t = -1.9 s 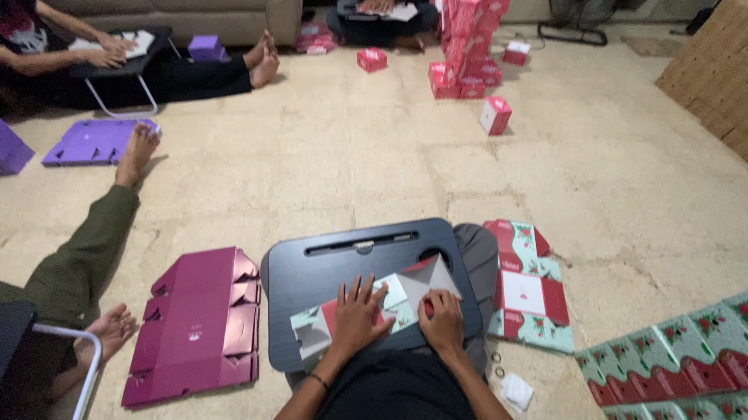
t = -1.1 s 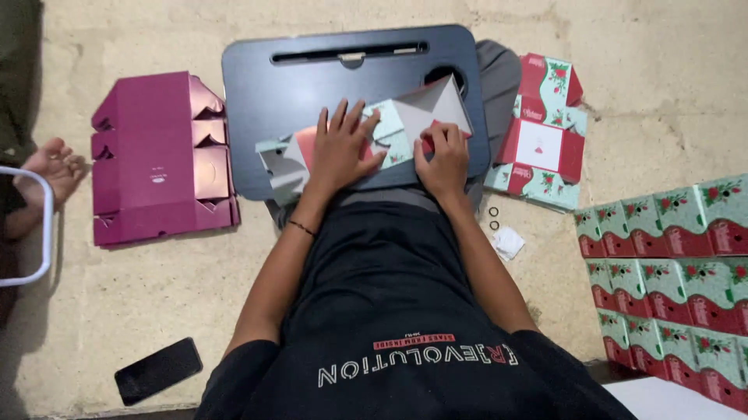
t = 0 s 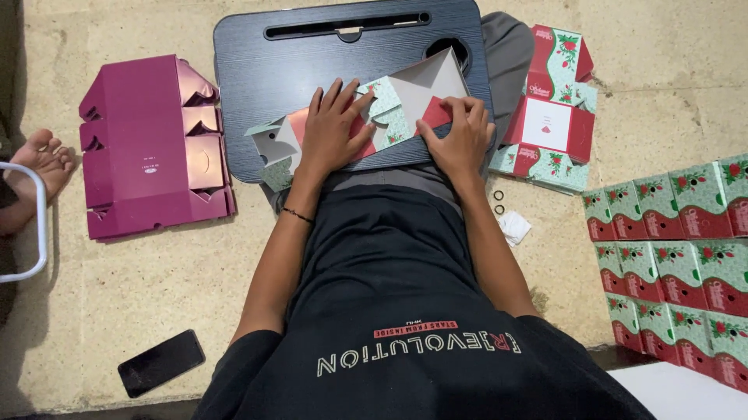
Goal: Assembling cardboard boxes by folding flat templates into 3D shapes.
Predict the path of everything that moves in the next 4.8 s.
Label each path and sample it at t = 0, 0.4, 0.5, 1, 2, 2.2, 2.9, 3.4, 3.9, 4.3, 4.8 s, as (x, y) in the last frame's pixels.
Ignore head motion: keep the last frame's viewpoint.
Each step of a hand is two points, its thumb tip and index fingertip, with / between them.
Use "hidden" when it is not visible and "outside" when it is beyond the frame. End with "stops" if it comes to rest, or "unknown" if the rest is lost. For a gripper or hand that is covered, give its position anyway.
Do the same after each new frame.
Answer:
red and mint floral cardboard box: (365, 120) (365, 121) (365, 121) (377, 109) (376, 95) (382, 100) (391, 102) (382, 88) (362, 83) (377, 91) (358, 73)
left hand: (375, 125)/(375, 94) (375, 126)/(375, 95) (377, 126)/(377, 96) (352, 134)/(356, 108) (317, 136)/(318, 132) (326, 132)/(330, 130) (343, 135)/(344, 135) (336, 128)/(337, 128) (364, 147)/(370, 139) (341, 133)/(349, 122) (360, 125)/(358, 121)
right hand: (421, 122)/(445, 107) (421, 120)/(445, 100) (423, 120)/(445, 100) (446, 116)/(468, 96) (370, 127)/(365, 125) (368, 132)/(364, 130) (417, 125)/(412, 118) (413, 106)/(407, 108) (379, 129)/(383, 118) (415, 91)/(403, 78) (371, 109)/(377, 92)

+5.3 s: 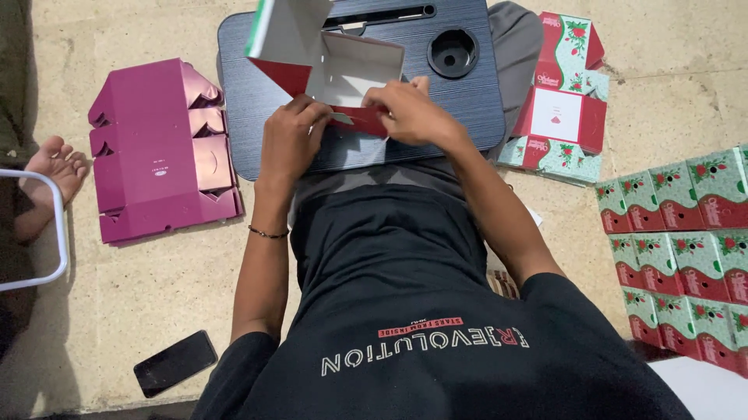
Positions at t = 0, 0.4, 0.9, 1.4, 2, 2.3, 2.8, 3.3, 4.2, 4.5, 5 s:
red and mint floral cardboard box: (339, 70) (332, 76) (333, 77) (334, 82) (335, 79) (335, 77) (340, 67) (351, 89) (352, 110) stops
left hand: (327, 116)/(328, 114) (313, 113)/(312, 113) (321, 118)/(323, 117) (334, 125)/(336, 124) (348, 125)/(348, 124) (350, 127)/(351, 126) (346, 140)/(352, 103) (309, 109)/(304, 84) (299, 92)/(309, 105) (306, 100)/(297, 118) (309, 107)/(307, 125)
right hand: (381, 112)/(366, 119) (374, 121)/(365, 120) (377, 121)/(371, 123) (366, 122)/(365, 126) (380, 119)/(384, 122) (380, 115)/(384, 118) (354, 142)/(350, 89) (391, 87)/(405, 82) (399, 86)/(414, 108) (398, 93)/(415, 113) (401, 97)/(416, 115)

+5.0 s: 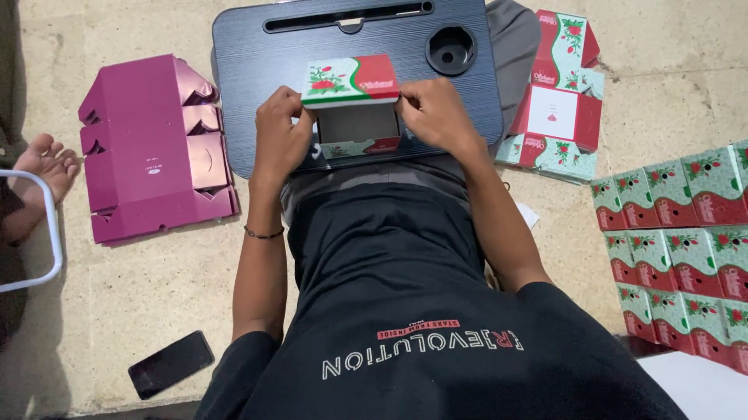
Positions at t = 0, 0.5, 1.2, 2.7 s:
red and mint floral cardboard box: (354, 106) (355, 107) (355, 102) (440, 109)
left hand: (307, 106)/(305, 123) (327, 155)/(304, 122) (329, 141)/(327, 132) (314, 140)/(316, 136)
right hand: (399, 95)/(414, 113) (414, 133)/(417, 114) (401, 121)/(400, 113) (433, 172)/(447, 59)

